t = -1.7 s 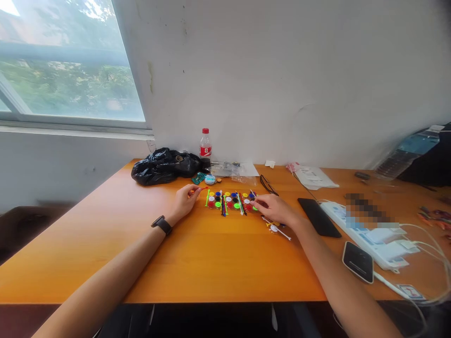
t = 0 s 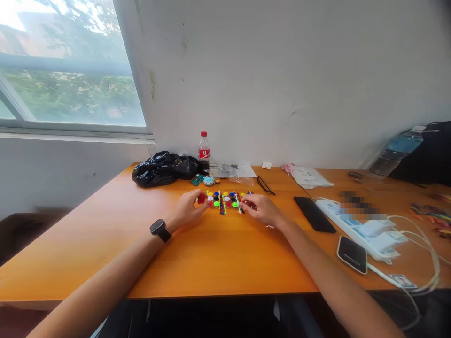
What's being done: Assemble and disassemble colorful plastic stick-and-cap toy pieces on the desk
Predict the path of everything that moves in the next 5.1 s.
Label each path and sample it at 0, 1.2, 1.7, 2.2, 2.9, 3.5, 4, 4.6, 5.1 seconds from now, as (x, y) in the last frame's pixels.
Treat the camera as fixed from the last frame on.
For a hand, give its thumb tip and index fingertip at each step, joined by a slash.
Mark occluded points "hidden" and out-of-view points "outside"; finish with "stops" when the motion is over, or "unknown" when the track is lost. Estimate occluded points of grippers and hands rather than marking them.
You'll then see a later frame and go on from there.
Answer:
red plastic cap: (201, 199) (221, 225) stops
red plastic stick: (202, 195) (218, 218) (224, 224) (224, 223) (224, 224) stops
left hand: (209, 203)/(206, 201) (224, 222)/(223, 224) (224, 226)/(222, 230) (226, 225)/(223, 229) (226, 226)/(218, 231) (226, 226)/(214, 230) (224, 219)/(222, 220) (204, 191)/(208, 197) (201, 199)/(204, 195)
right hand: (240, 204)/(243, 209) (228, 218)/(231, 223) (229, 224)/(231, 227) (228, 225)/(231, 227) (229, 225)/(234, 226) (228, 225)/(234, 227) (229, 215)/(228, 217) (240, 196)/(239, 210) (234, 205)/(237, 216)

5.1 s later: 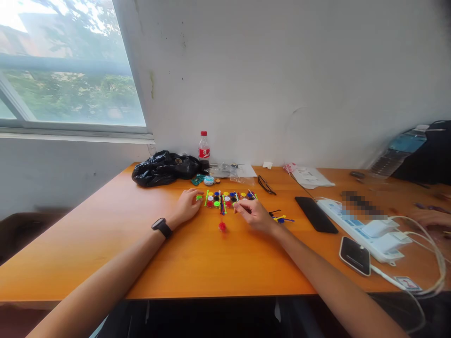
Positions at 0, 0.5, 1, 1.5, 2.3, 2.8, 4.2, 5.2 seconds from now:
red plastic cap: (222, 226) (222, 226) (222, 226) (222, 226) (222, 226) (222, 226) (244, 221) hidden
red plastic stick: (222, 226) (222, 226) (222, 226) (222, 226) (222, 226) (222, 226) (241, 221) hidden
green plastic cap: (199, 198) (196, 196) (195, 198) hidden hidden hidden (205, 209) (213, 217)
green plastic stick: (206, 198) (206, 198) (206, 198) (206, 198) (202, 201) (200, 194) (217, 206) (221, 220)
left hand: (202, 199)/(204, 195) (200, 195)/(203, 193) (197, 200)/(204, 196) (199, 200)/(204, 198) (196, 198)/(198, 200) (194, 193)/(195, 197) (216, 207)/(217, 211) (224, 222)/(226, 222)
right hand: (235, 205)/(238, 216) (234, 208)/(239, 218) (230, 215)/(228, 214) (228, 218)/(223, 214) (227, 221)/(221, 215) (229, 217)/(220, 215) (247, 228)/(247, 230) (232, 223)/(233, 225)

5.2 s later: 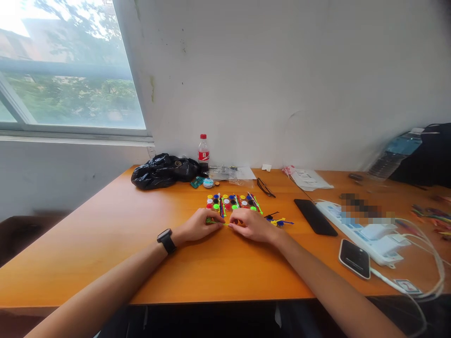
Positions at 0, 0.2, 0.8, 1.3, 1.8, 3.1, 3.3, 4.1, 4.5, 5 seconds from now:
green plastic cap: (212, 220) (213, 220) (216, 205) (221, 214) (220, 213) (225, 220) (223, 214) (217, 206) (202, 200) (205, 217)
green plastic stick: (221, 223) (222, 222) (224, 204) (216, 217) (216, 215) (227, 222) (222, 217) (215, 205) (204, 199) (206, 218)
left hand: (224, 224)/(225, 225) (224, 224)/(226, 223) (221, 208)/(221, 204) (225, 218)/(226, 210) (225, 218)/(225, 211) (225, 219)/(227, 216) (223, 214)/(222, 212) (215, 203)/(216, 203) (199, 186)/(210, 193) (219, 209)/(214, 219)
right hand: (232, 226)/(233, 228) (234, 225)/(234, 227) (236, 210)/(235, 211) (229, 218)/(226, 220) (232, 216)/(229, 217) (236, 208)/(228, 198) (234, 214)/(231, 195) (249, 194)/(245, 213) (252, 190)/(250, 208) (247, 194)/(252, 211)

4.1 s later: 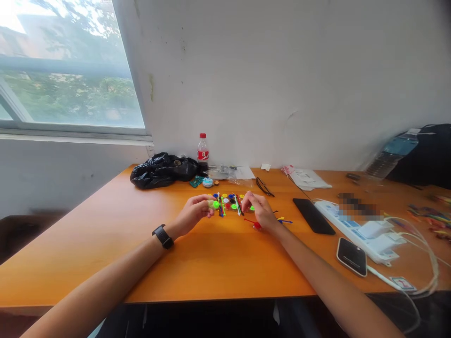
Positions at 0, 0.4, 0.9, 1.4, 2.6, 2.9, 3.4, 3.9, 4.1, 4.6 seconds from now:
red plastic cap: (256, 225) (256, 225) (256, 225) (256, 226) (236, 223) (227, 222) (226, 222) stops
red plastic stick: (253, 223) (253, 223) (253, 223) (254, 225) (231, 222) (225, 222) (225, 222) (232, 225) (231, 223) (228, 219)
green plastic cap: (216, 205) (201, 199) (204, 216) (219, 219) (217, 227) (223, 227) stops
green plastic stick: (214, 204) (203, 198) (205, 217) (219, 218) (221, 228) (226, 226) (221, 229) stops
bunch of stick-and-cap toys: (281, 220) (281, 220) (281, 220) (281, 220) (281, 220) (281, 220) (281, 220) (281, 220) (271, 224) (257, 239)
black stick-and-cap toy: (268, 216) (268, 216) (268, 216) (268, 216) (268, 216) (268, 216) (268, 216) (268, 216) (267, 217) (255, 232)
left hand: (214, 203)/(215, 202) (198, 185)/(209, 193) (218, 208)/(212, 218) (227, 227)/(228, 220) (224, 231)/(222, 231) (225, 231)/(224, 232) (225, 234)/(230, 224) (227, 238)/(233, 230) stops
right hand: (248, 193)/(244, 212) (250, 190)/(249, 207) (246, 194)/(250, 210) (246, 219)/(256, 220) (235, 225)/(235, 226) (231, 222)/(225, 223) (228, 229)/(222, 226) (259, 216)/(255, 208) (272, 229)/(266, 214) (264, 250)/(252, 234)

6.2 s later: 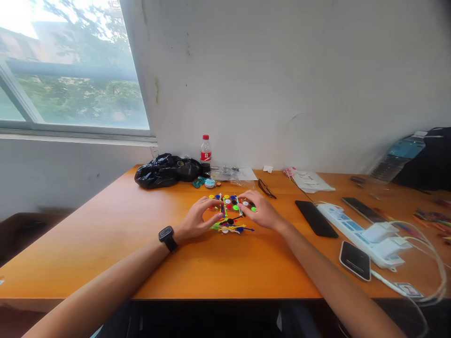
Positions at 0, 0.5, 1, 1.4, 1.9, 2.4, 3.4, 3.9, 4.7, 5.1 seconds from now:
clear plastic bag: (245, 178) (245, 178) (245, 177) (234, 168) (215, 178) (220, 181) (221, 183) (215, 180) (205, 189) (206, 189)
left hand: (222, 214)/(224, 206) (211, 199)/(211, 197) (209, 199)/(210, 197) (212, 198)/(204, 184) (215, 198)/(214, 199) (213, 196)/(213, 202) (211, 195)/(215, 193) (206, 190)/(210, 189) (183, 179)/(197, 186) (184, 179)/(198, 187)
right hand: (238, 207)/(236, 202) (248, 179)/(249, 181) (246, 173)/(248, 177) (237, 161)/(237, 157) (217, 166)/(213, 167) (226, 161)/(227, 167) (227, 176)/(227, 178) (222, 173)/(224, 174) (203, 197)/(191, 194) (201, 191)/(188, 193)

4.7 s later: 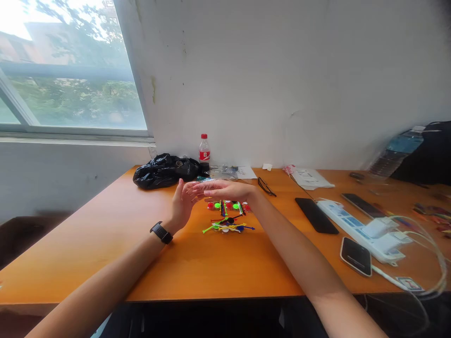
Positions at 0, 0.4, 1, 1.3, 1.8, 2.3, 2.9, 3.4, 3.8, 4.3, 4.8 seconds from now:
left hand: (182, 178)/(197, 185) (183, 179)/(198, 186) (185, 180)/(198, 186) (185, 180)/(199, 185) (186, 184)/(179, 172) (207, 200)/(207, 177) (203, 196)/(196, 172) (203, 196)/(195, 178) (204, 197)/(196, 178) (206, 199)/(200, 180) (207, 199)/(201, 181)
right hand: (203, 196)/(191, 193) (200, 191)/(188, 193) (200, 190)/(185, 188) (200, 192)/(184, 188) (203, 183)/(188, 187) (195, 191)/(194, 199) (213, 179)/(210, 173) (238, 220)/(232, 216) (237, 220)/(232, 217) (236, 219)/(231, 213) (236, 218)/(233, 213)

